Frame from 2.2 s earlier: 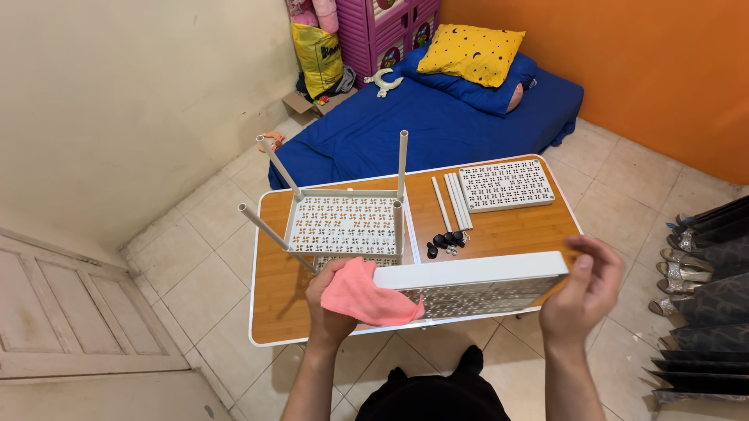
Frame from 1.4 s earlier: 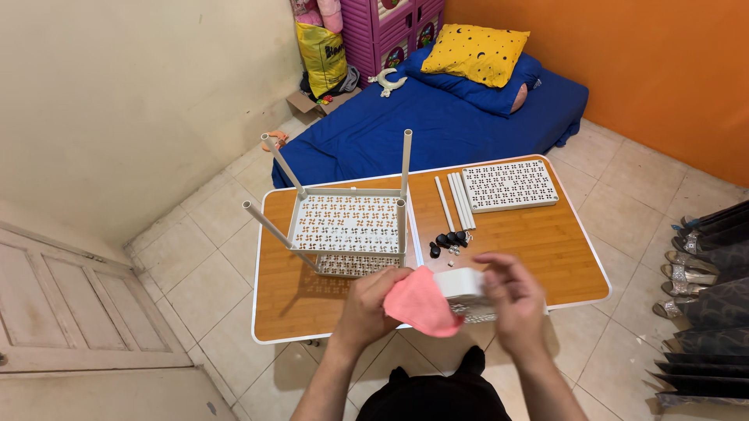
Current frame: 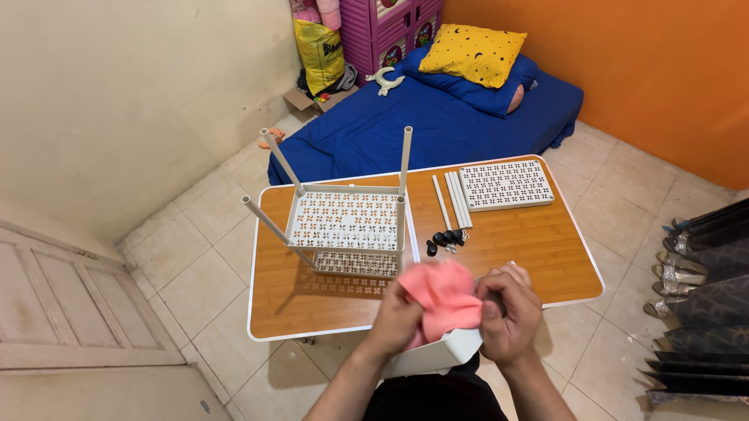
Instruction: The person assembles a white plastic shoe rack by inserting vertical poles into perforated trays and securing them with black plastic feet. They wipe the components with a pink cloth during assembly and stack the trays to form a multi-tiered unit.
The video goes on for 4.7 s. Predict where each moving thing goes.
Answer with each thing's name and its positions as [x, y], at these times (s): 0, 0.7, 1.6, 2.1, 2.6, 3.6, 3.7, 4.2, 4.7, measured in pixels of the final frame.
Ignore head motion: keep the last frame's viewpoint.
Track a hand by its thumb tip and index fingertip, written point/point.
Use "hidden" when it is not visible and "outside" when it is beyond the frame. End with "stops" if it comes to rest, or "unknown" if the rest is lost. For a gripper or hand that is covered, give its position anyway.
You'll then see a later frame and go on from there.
pink cloth: [442, 299] [443, 301] [375, 253] [401, 262] [359, 231] [338, 227] [345, 230] [419, 269] [418, 265]
white perforated tray: [442, 349] [448, 326] [427, 292] [397, 282] [433, 266] [437, 267] [438, 264] [405, 281] [414, 294]
left hand: [432, 303]/[437, 270] [429, 307]/[450, 325] [389, 280]/[389, 257] [447, 304]/[444, 277] [385, 261]/[370, 227] [355, 249]/[343, 218] [362, 253]/[348, 220] [468, 311]/[474, 272] [442, 299]/[456, 264]
right hand: [482, 301]/[484, 297] [498, 280]/[481, 286] [453, 288]/[462, 289] [472, 276]/[465, 272] [513, 267]/[502, 259] [536, 267]/[514, 252] [535, 264]/[512, 250] [497, 273]/[478, 260] [495, 293]/[490, 314]

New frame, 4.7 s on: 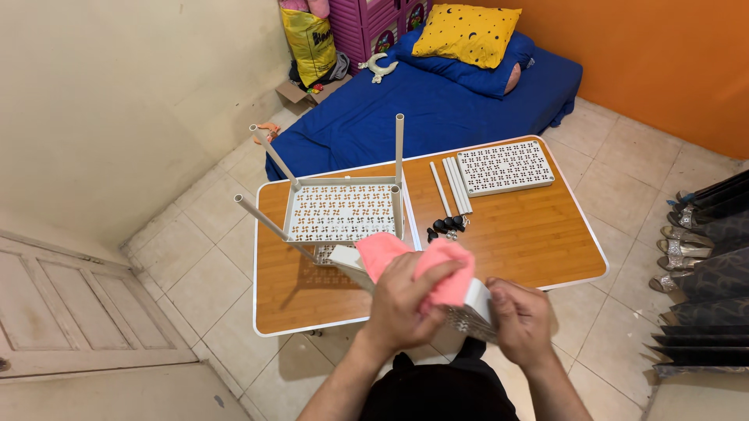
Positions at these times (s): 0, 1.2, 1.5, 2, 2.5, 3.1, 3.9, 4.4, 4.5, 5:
pink cloth: [419, 263] [370, 266] [403, 286] [378, 285] [408, 311] [446, 312] [378, 285] [407, 305] [415, 294] [427, 258]
white perforated tray: [415, 292] [455, 301] [464, 305] [453, 292] [441, 302] [476, 301] [455, 299] [455, 301] [459, 297] [503, 262]
left hand: [444, 298]/[457, 262] [415, 285]/[405, 269] [408, 290]/[415, 274] [367, 275]/[385, 261] [414, 279]/[422, 290] [434, 295]/[450, 295] [453, 288]/[441, 298] [423, 281]/[405, 293] [412, 272]/[401, 289] [418, 243]/[420, 240]
right hand: [498, 289]/[494, 310] [466, 276]/[472, 283] [486, 274]/[490, 295] [527, 266]/[521, 292] [461, 292]/[457, 279] [484, 267]/[484, 262] [447, 289]/[447, 277] [470, 280]/[495, 293] [482, 276]/[501, 293] [558, 248]/[561, 274]

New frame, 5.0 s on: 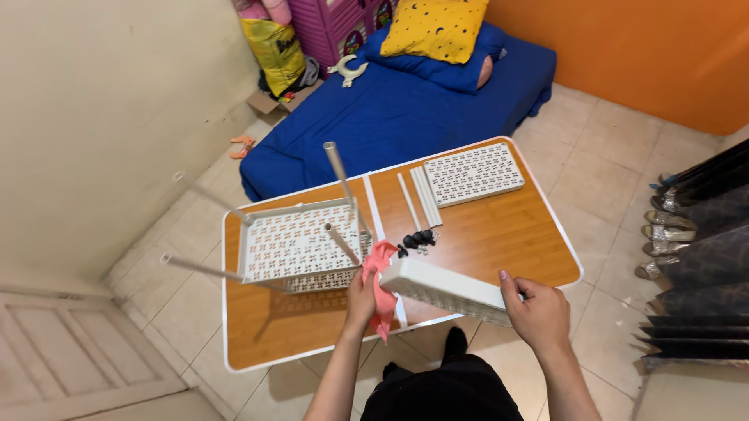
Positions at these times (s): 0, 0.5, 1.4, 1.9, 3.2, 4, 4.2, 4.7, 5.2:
pink cloth: [382, 284] [446, 286] [439, 268] stops
white perforated tray: [451, 291] [475, 232] [402, 161] [274, 187] [260, 196] [258, 200] [260, 196] [265, 195] [259, 199]
left hand: [372, 268]/[377, 263] [443, 266]/[439, 259] [374, 254]/[380, 240] [168, 268]/[142, 249] [178, 248]/[173, 224] [167, 252]/[173, 222] [173, 248]/[174, 216] [176, 242]/[178, 214] [166, 243]/[171, 210]
right hand: [503, 275]/[510, 300] [528, 228]/[533, 244] [448, 220]/[453, 205] [315, 245]/[306, 237] [363, 218]/[361, 207] [365, 209]/[353, 213] [367, 209]/[358, 216] [369, 203]/[357, 217] [357, 208]/[359, 190]

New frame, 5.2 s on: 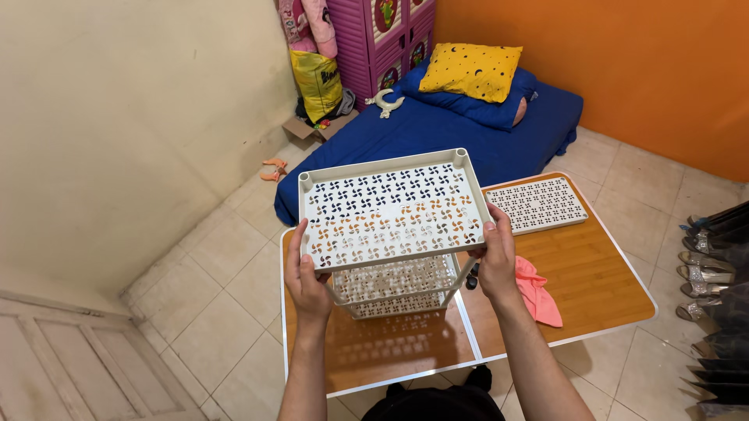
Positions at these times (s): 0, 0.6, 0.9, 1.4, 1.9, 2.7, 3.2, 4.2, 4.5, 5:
white perforated tray: [392, 212] [394, 210] [406, 217] [428, 241] [429, 257] [451, 271] [454, 277] [456, 280] stops
white two-tier rack with poles: [394, 282] [384, 289] [363, 301] [321, 303] [321, 311] [344, 306] [348, 309] [352, 313] stops
left hand: [304, 252]/[306, 219] [314, 276]/[323, 269] [351, 271]/[313, 225] [423, 293]/[417, 243] [442, 298]/[445, 262] [454, 309]/[446, 294] [457, 312]/[451, 308] [462, 312]/[462, 308] stops
right hand: [490, 224]/[482, 207] [496, 226]/[487, 208] [502, 242]/[482, 229] [482, 275]/[468, 264] [465, 289]/[465, 280] [466, 296]/[461, 289] [469, 301]/[465, 297] [472, 317]/[468, 309] [471, 317]/[467, 309] [477, 315]/[473, 310]

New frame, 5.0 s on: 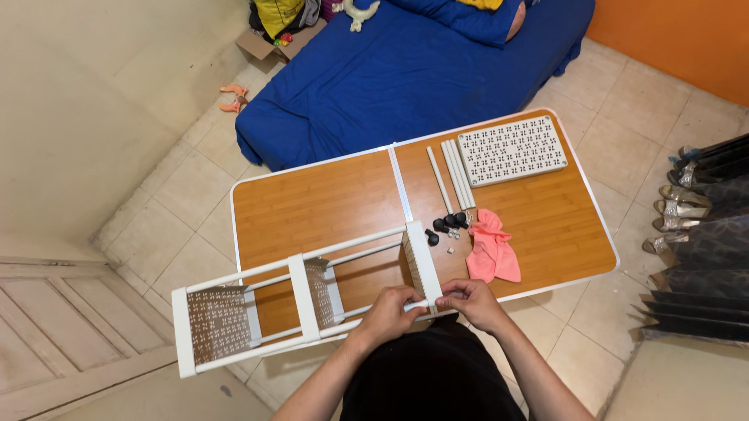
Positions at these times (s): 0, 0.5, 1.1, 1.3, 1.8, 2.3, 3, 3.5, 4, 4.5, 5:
left hand: [426, 308]/[422, 303] [429, 308]/[426, 302] [403, 233]/[400, 225] [402, 232]/[399, 226] [402, 232]/[396, 226] [398, 232]/[396, 227] [399, 229]/[399, 224] [402, 228]/[399, 225] [400, 233]/[398, 231] [404, 245]/[408, 210] [420, 225]/[389, 223]
right hand: [441, 301]/[438, 295] [438, 299]/[437, 294] [416, 232]/[410, 217] [415, 234]/[409, 220] [413, 228]/[407, 221] [412, 227]/[407, 222] [417, 219]/[413, 238] [418, 222]/[416, 236] [413, 225]/[412, 236] [417, 224]/[418, 224] [412, 252]/[411, 222]

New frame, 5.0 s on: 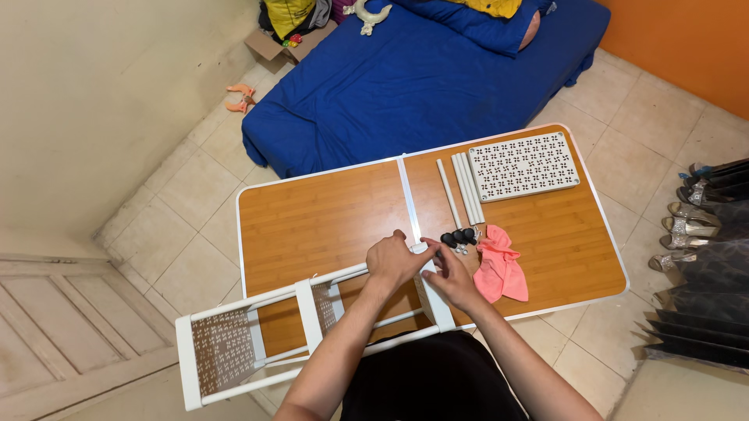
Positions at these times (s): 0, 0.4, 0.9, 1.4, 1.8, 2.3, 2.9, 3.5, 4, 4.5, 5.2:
white perforated tray: [432, 292] [431, 293] [415, 279] [390, 218] [385, 201] [366, 202] [354, 210] [363, 259] [412, 251] [423, 243] [415, 261]
white two-tier rack with poles: [316, 316] [313, 317] [297, 318] [334, 308] [360, 326] [362, 316] [327, 308] [296, 301] [302, 273] [288, 271] [301, 280]
left hand: [434, 248]/[401, 242] [426, 249]/[411, 232] [407, 233]/[387, 221] [327, 208]/[317, 182] [280, 285]/[277, 234] [307, 304]/[285, 252] [299, 309]/[289, 256] [250, 218]/[230, 190] [301, 250]/[305, 233] [376, 291]/[387, 272] [402, 294]/[407, 283]
right hand: [424, 275]/[424, 243] [415, 278]/[419, 241] [433, 255]/[425, 234] [456, 262]/[434, 244] [438, 285]/[409, 262] [441, 279]/[423, 250] [429, 294]/[422, 242] [481, 298]/[450, 255] [480, 260]/[475, 236] [424, 267]/[426, 253] [419, 287]/[422, 276]

